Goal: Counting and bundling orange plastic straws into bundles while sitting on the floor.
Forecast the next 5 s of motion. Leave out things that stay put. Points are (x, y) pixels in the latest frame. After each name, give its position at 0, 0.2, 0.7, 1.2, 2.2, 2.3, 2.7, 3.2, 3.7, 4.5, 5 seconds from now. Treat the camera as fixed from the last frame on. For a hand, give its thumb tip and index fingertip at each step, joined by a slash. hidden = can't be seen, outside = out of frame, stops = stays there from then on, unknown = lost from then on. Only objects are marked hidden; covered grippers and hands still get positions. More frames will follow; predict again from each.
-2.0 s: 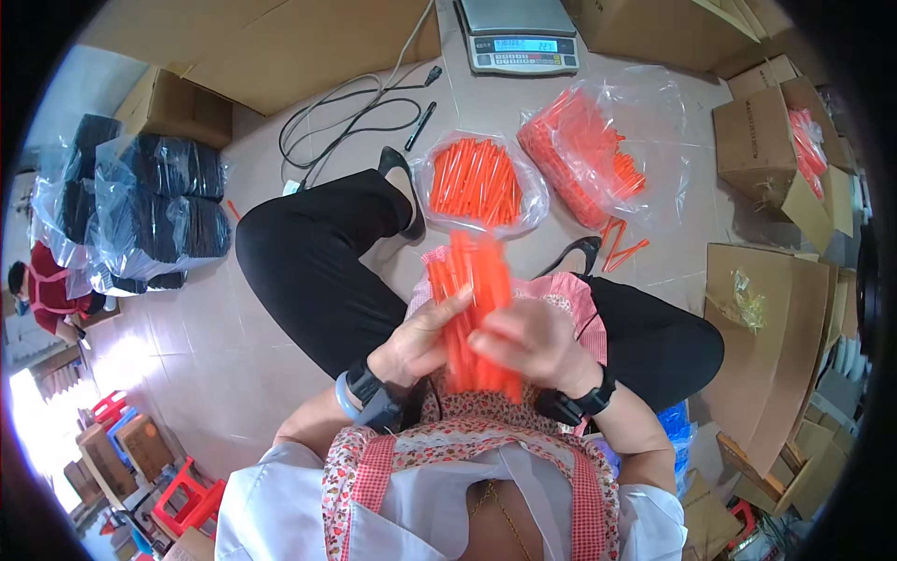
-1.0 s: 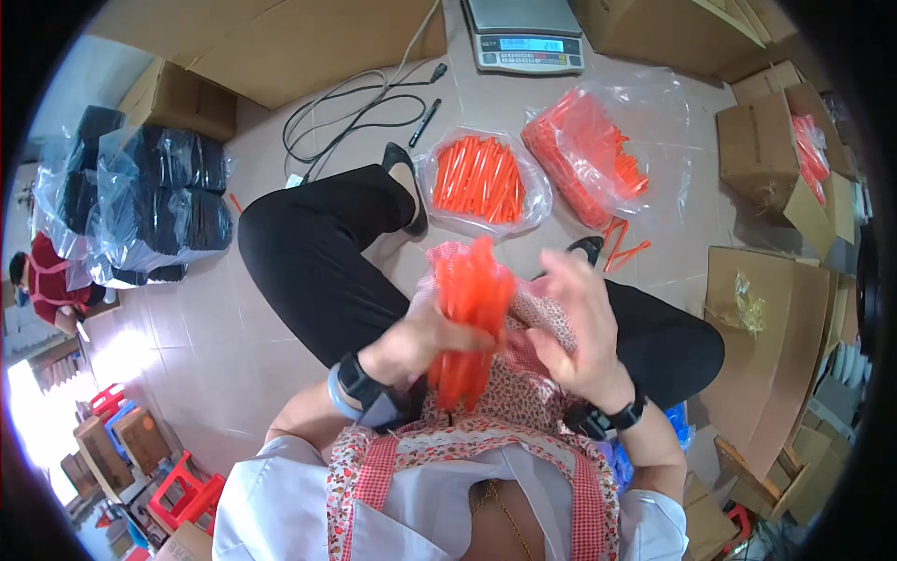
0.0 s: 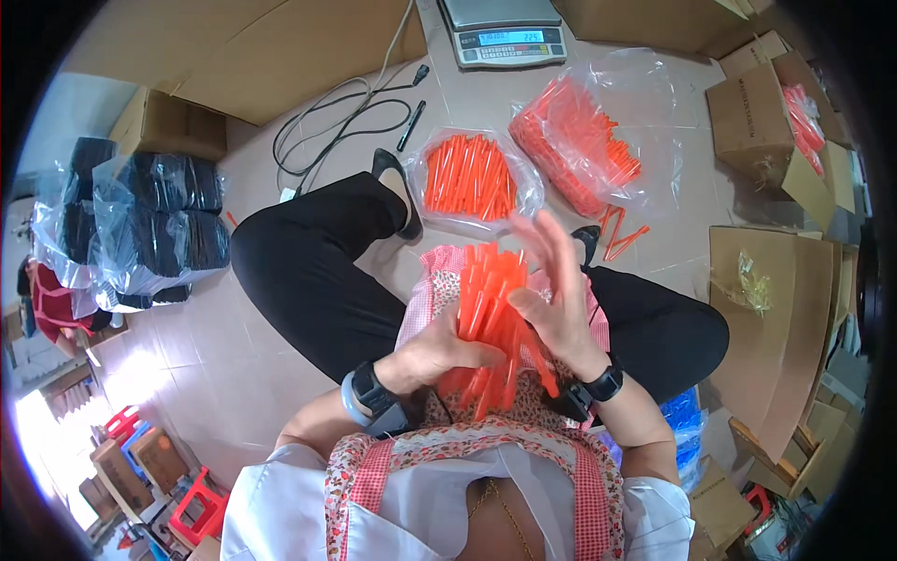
bundle of orange straws: (491, 325) (490, 315) (474, 314) (469, 314) (433, 367) (440, 376) (456, 359) (410, 255) (450, 308) (458, 327) (444, 326)
single orange straw: hidden hidden (441, 241) (441, 241) (441, 241) (441, 241) (434, 238) (458, 207) (533, 286) hidden hidden
left hand: (498, 359)/(514, 315) (499, 357)/(501, 292) (491, 341)/(494, 308) (487, 344)/(496, 310) (434, 417)/(463, 394) (432, 415)/(459, 392) (430, 390)/(465, 357) (443, 273)/(436, 247) (481, 333)/(482, 297) (480, 343)/(477, 318) (464, 338)/(466, 309)
right hand: (495, 301)/(518, 231) (477, 327)/(514, 249) (493, 297)/(493, 253) (532, 268)/(525, 256) (457, 322)/(454, 315) (456, 323)/(454, 319) (444, 273)/(444, 272) (475, 244)/(477, 250) (508, 287)/(499, 286) (484, 311)/(476, 303) (509, 287)/(497, 279)

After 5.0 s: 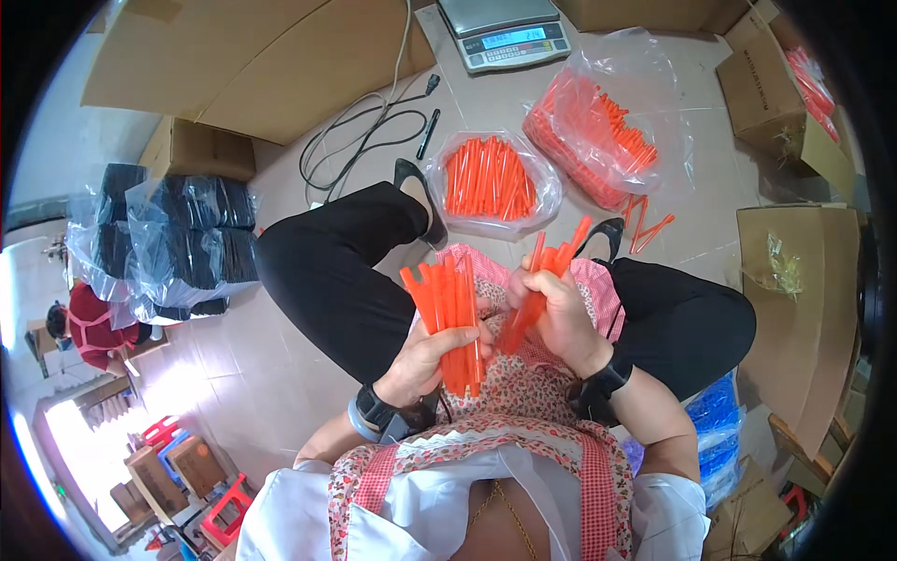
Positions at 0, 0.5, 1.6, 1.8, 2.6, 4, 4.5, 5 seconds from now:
bundle of orange straws: (457, 320) (474, 322) (479, 317) (479, 314) (483, 321) (515, 298) (489, 308) (499, 306)
left hand: (477, 332)/(480, 304) (488, 345)/(486, 301) (484, 336)/(493, 308) (479, 339)/(487, 324) (486, 349)/(495, 339) (478, 343)/(476, 347) (490, 332)/(488, 340) (488, 330)/(489, 346)
right hand: (520, 278)/(508, 272) (487, 317)/(483, 308) (511, 284)/(508, 283) (517, 271)/(518, 276) (491, 325)/(483, 323) (514, 281)/(509, 253) (473, 308)/(473, 269) (481, 306)/(481, 272)

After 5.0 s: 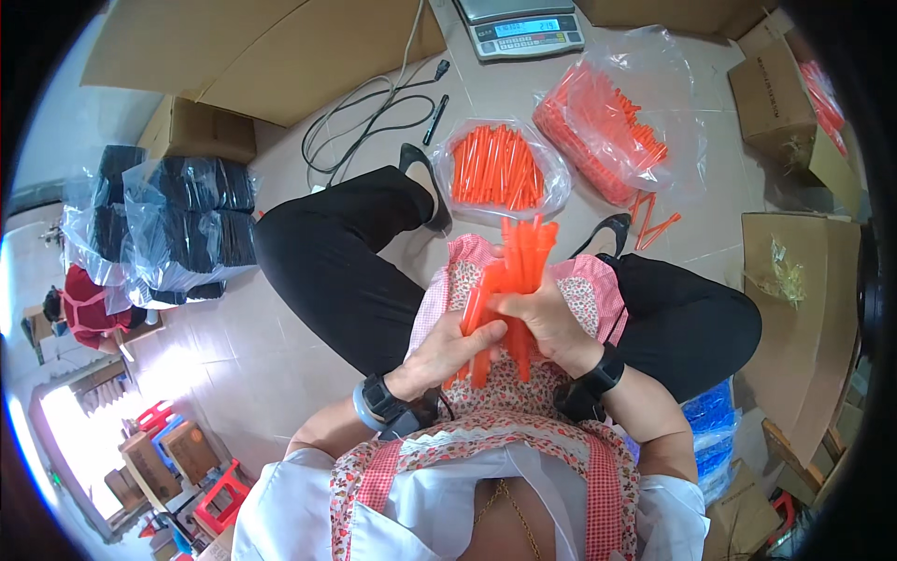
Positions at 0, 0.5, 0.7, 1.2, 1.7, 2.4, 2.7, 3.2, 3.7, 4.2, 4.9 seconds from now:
bundle of orange straws: (510, 297) (515, 294) (513, 298) (513, 299) (516, 297) (523, 290) (532, 291) (538, 288) (506, 293) (493, 295) (484, 282)
left hand: (497, 321)/(497, 338) (486, 316)/(490, 333) (485, 316)/(491, 337) (486, 320)/(496, 338) (489, 328)/(490, 346) (491, 325)/(495, 341) (484, 356)/(515, 327) (486, 333)/(484, 320) (473, 291)/(500, 271) (509, 341)/(519, 300) (513, 317)/(511, 268)
right hand: (493, 296)/(493, 261) (498, 295)/(502, 249) (496, 299)/(499, 253) (493, 305)/(490, 255) (499, 298)/(499, 252) (505, 278)/(509, 245) (523, 263)/(514, 262) (521, 266)/(513, 262) (489, 285)/(495, 258) (486, 289)/(536, 206) (497, 294)/(510, 261)

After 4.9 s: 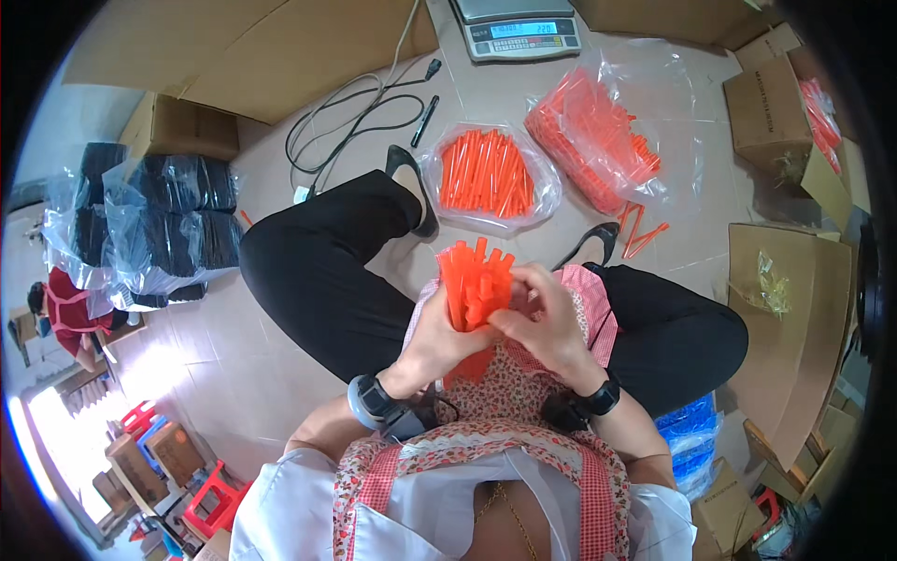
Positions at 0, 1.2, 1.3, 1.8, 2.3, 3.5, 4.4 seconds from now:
bundle of orange straws: (475, 302) (472, 306) (471, 306) (482, 309) (483, 314) stops
left hand: (505, 338)/(503, 287) (491, 314)/(487, 285) (489, 314)/(486, 285) (491, 326)/(490, 294) (494, 333)/(496, 305) (489, 325)/(492, 308) (481, 330)/(490, 311)
right hand: (488, 314)/(501, 279) (492, 295)/(491, 292) (492, 297)/(493, 288) (499, 286)/(495, 282) (514, 279)/(510, 280) (497, 291)/(491, 282) (493, 299)/(498, 272)

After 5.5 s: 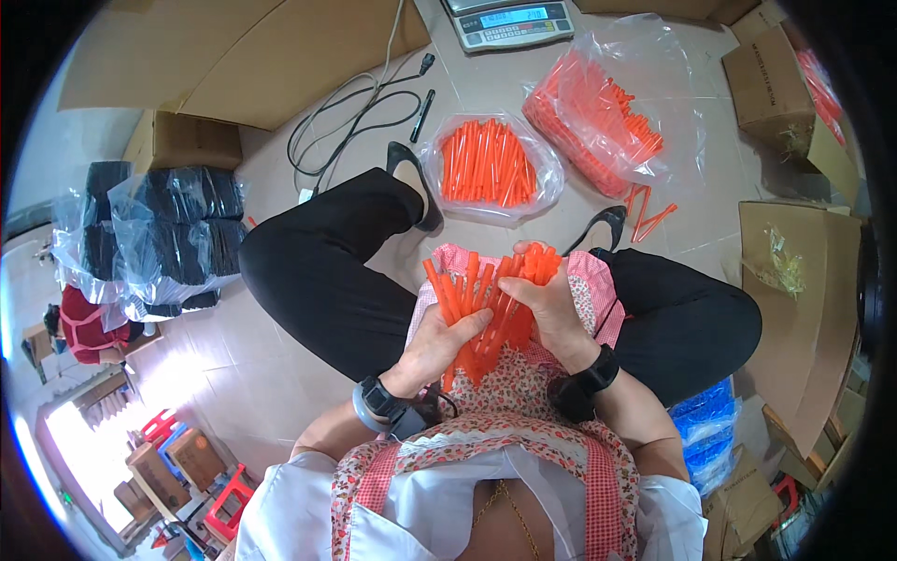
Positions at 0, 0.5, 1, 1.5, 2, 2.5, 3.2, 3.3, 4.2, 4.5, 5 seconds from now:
bundle of orange straws: (493, 309) (497, 308) (495, 308) (497, 307) (513, 286) (486, 230) (458, 168) (458, 171) hidden hidden hidden
single orange straw: hidden hidden hidden hidden hidden (584, 208) (659, 245) (662, 245) hidden hidden hidden
left hand: (486, 311)/(494, 298) (495, 319)/(504, 311) (492, 316)/(503, 302) (508, 318)/(496, 275) (537, 314)/(539, 288) (510, 225)/(511, 213) (466, 168)/(466, 166) (465, 172)/(464, 171) (454, 167)/(432, 155) (489, 173)/(448, 150) (489, 161)/(448, 145)
right hand: (503, 281)/(514, 250) (494, 289)/(497, 240) (500, 290)/(499, 243) (496, 287)/(500, 249) (530, 248)/(530, 233) (561, 195)/(565, 200) (662, 241)/(662, 237) (661, 243)/(660, 239) (506, 194)/(506, 180) (499, 187)/(520, 160) (511, 182)/(515, 157)

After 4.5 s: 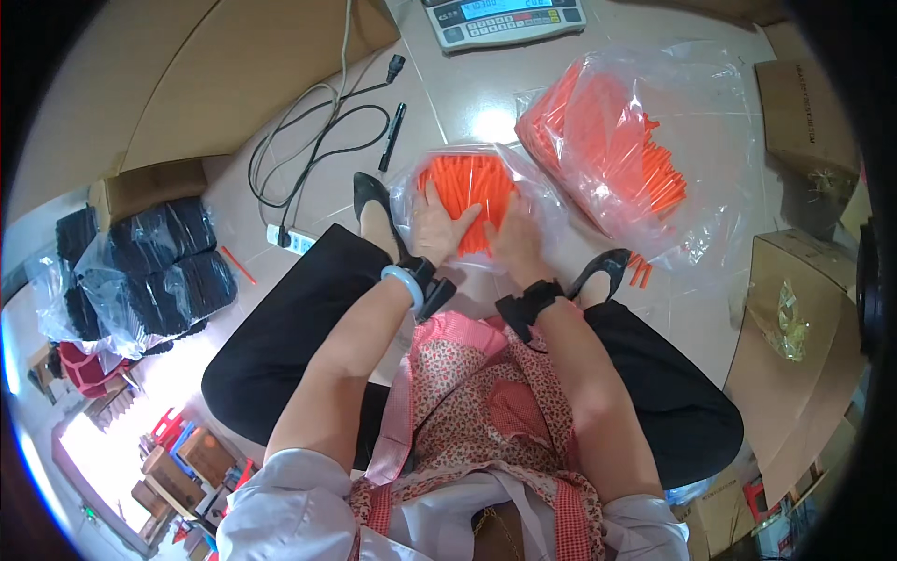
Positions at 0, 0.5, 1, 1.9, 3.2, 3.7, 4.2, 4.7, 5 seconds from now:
large clear bag of orange straws: (619, 151) (619, 151) (642, 140) (624, 137) stops
left hand: (475, 208)/(427, 178) (475, 193)/(426, 171) (471, 324)/(474, 282) (476, 422)/(493, 365) (477, 406)/(489, 349) (480, 408)/(496, 354) (475, 408)/(488, 355) stops
right hand: (486, 224)/(513, 190) (500, 224)/(506, 194) (661, 140)/(653, 146) (580, 127)/(598, 137) (565, 113)/(574, 124) (582, 112)/(583, 123) (574, 104)/(587, 109) (594, 114)/(596, 121) (563, 99)/(576, 104)

